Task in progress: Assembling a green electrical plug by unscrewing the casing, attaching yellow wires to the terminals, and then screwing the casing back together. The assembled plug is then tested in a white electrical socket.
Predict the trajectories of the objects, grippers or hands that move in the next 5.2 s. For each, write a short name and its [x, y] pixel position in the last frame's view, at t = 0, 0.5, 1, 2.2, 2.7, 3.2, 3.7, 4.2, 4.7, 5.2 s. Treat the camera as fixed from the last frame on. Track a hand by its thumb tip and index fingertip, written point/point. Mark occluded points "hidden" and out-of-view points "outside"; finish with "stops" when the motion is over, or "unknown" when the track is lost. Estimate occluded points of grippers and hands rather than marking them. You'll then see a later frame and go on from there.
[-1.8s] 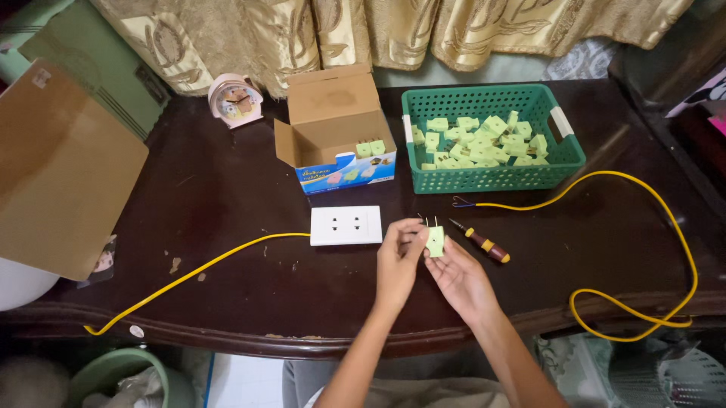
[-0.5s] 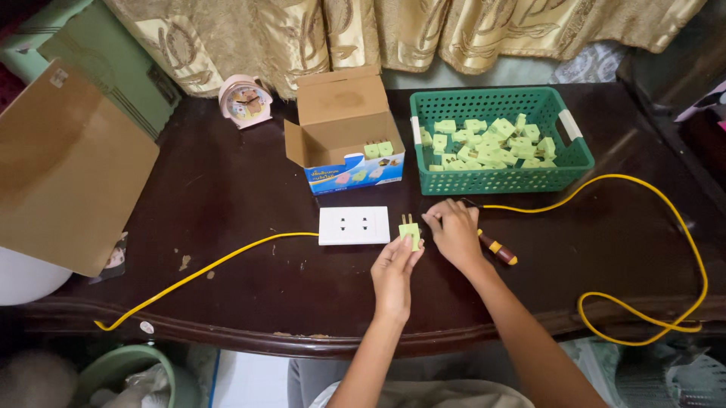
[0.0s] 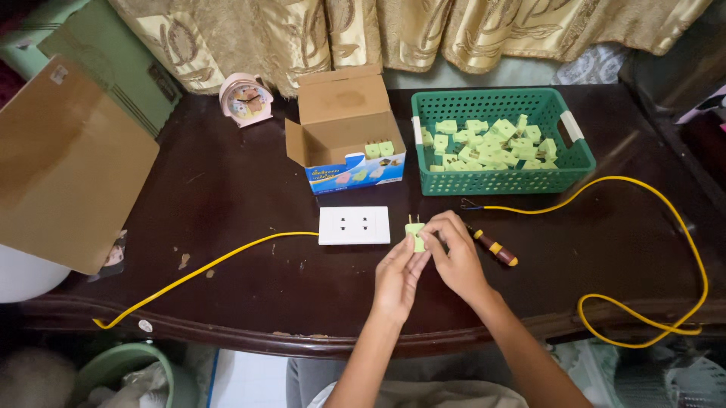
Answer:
brown and yellow screwdriver: [490, 244] [483, 237] [460, 254] [440, 252] [438, 257] [439, 257] [435, 251] [438, 255] [436, 258] [436, 250]
right hand: [423, 233]/[422, 234] [467, 236]/[483, 222] [451, 266]/[462, 247] [427, 257]/[432, 246] [425, 261]/[437, 250] [417, 263]/[426, 239] [426, 252]/[428, 244] [423, 258]/[433, 249] [417, 262]/[427, 247] [425, 251]/[428, 244]

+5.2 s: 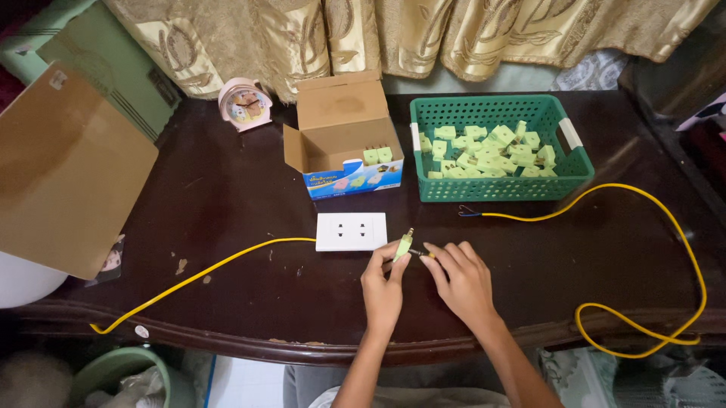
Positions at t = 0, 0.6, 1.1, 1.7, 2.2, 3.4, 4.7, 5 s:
left hand: [408, 253]/[406, 247] [407, 256]/[405, 247] [408, 257]/[406, 248] [405, 258]/[406, 248] [406, 257]/[405, 249] [398, 249]/[396, 233] [368, 134]/[365, 137] [435, 157]/[432, 155]
right hand: [424, 258]/[426, 251] [422, 265]/[429, 258] [423, 270]/[435, 261] [423, 271]/[437, 262] [418, 269]/[425, 251] [434, 263]/[428, 274] [437, 248]/[430, 260] [437, 247]/[430, 260]

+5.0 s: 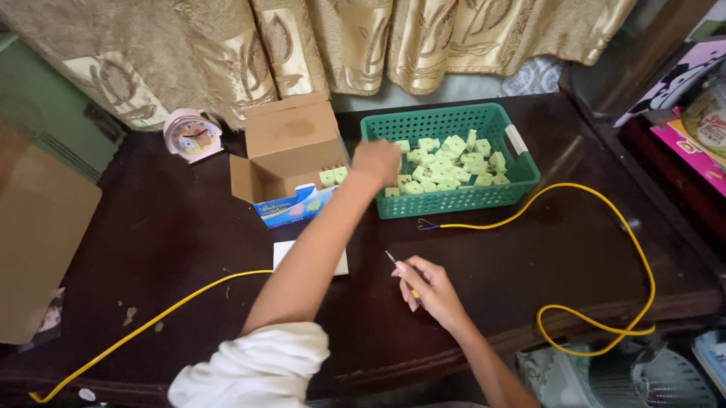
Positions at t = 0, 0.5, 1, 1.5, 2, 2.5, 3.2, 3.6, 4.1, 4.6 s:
light green two-pin plug: hidden hidden hidden [401, 191] [406, 260] stops
brown and yellow screwdriver: [405, 275] [405, 274] [406, 273] [416, 261] [446, 246] [417, 247] [413, 242] stops
left hand: [393, 171]/[390, 170] [392, 185]/[393, 183] [397, 178]/[401, 172] [393, 195]/[391, 175] [402, 262]/[403, 247] [408, 278]/[400, 260] stops
right hand: [400, 265]/[394, 278] [400, 263]/[395, 276] [400, 261]/[396, 276] [421, 251]/[405, 255] [457, 240]/[465, 229] [421, 235]/[424, 227] [417, 234]/[410, 213] [413, 231]/[417, 228] [424, 227]/[407, 212] [416, 234]/[414, 226]

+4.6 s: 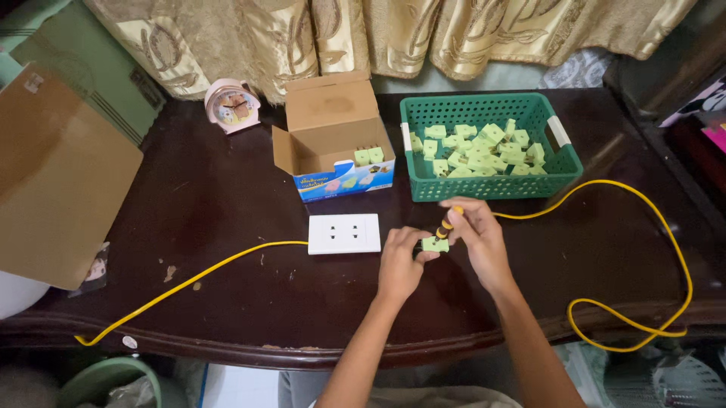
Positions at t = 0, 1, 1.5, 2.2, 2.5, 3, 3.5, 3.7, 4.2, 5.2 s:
brown and yellow screwdriver: [447, 224] [445, 225] [448, 218] [450, 219] [451, 225] [453, 217] [451, 217] [449, 221] [451, 221] [460, 218]
right hand: [454, 212]/[451, 204] [460, 210]/[453, 200] [468, 201]/[449, 191] [471, 202]/[448, 193] [453, 213]/[458, 209] [465, 205]/[458, 199] [469, 204]/[456, 191] [449, 212]/[458, 205] [453, 213]/[459, 199] [471, 205]/[471, 198]

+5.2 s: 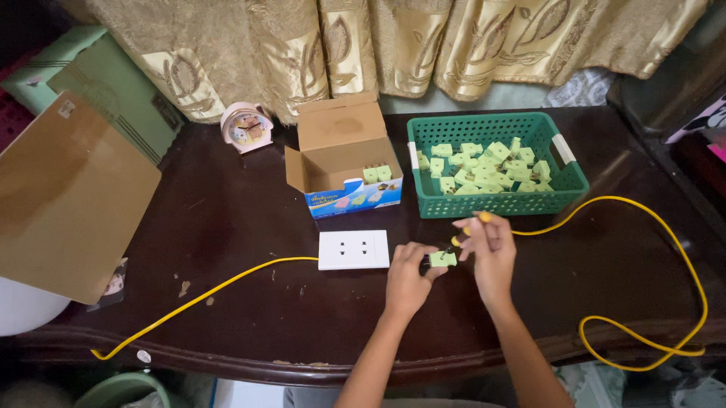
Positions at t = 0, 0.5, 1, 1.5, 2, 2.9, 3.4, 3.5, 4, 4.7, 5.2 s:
left hand: [446, 271]/[436, 253] [441, 281]/[429, 249] [442, 286]/[434, 266] [442, 272]/[433, 255] [446, 283]/[438, 282] [445, 281]/[431, 254] [446, 279]/[432, 260] [449, 276]/[432, 257] [448, 268]/[430, 251] [447, 266]/[435, 252] [439, 256]/[427, 245]
right hand: [476, 221]/[476, 214] [498, 218]/[498, 229] [482, 220]/[483, 225] [479, 219]/[480, 222] [477, 220]/[478, 223] [474, 221]/[475, 223] [474, 221]/[475, 223] [475, 221]/[476, 223] [479, 220]/[478, 222] [486, 219]/[484, 224] [494, 218]/[492, 224]

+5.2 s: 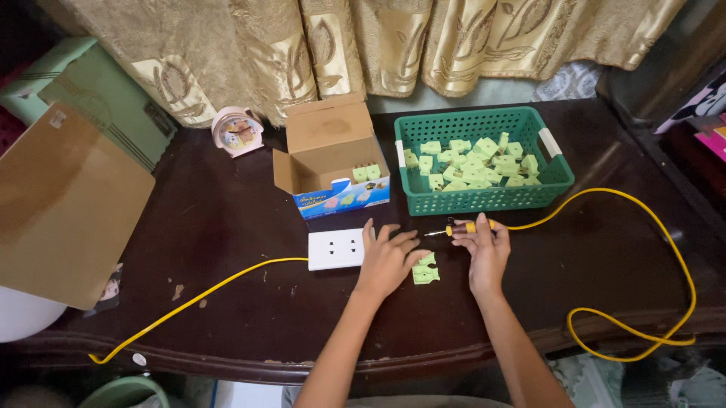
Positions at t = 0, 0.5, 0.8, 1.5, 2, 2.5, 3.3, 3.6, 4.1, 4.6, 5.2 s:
brown and yellow screwdriver: [457, 229] [458, 230] [458, 231] [459, 232] [445, 254] [442, 257] [441, 261] [440, 257] stops
small metal plug prong: hidden [408, 260] [409, 255] [411, 244] [409, 235] [412, 239] stops
left hand: [429, 254]/[418, 243] [407, 257]/[403, 256] [409, 249]/[405, 250] [405, 247]/[404, 252] [406, 244]/[403, 233] [410, 247]/[408, 238] [408, 254]/[408, 245] stops
right hand: [483, 213]/[481, 220] [482, 217]/[480, 224] [480, 216]/[479, 224] [461, 229]/[467, 231] [437, 253]/[432, 242] [429, 256]/[426, 249] [428, 262]/[430, 250] [425, 263]/[433, 248] [433, 256]/[434, 245] [432, 260]/[440, 252] [433, 257]/[434, 246]

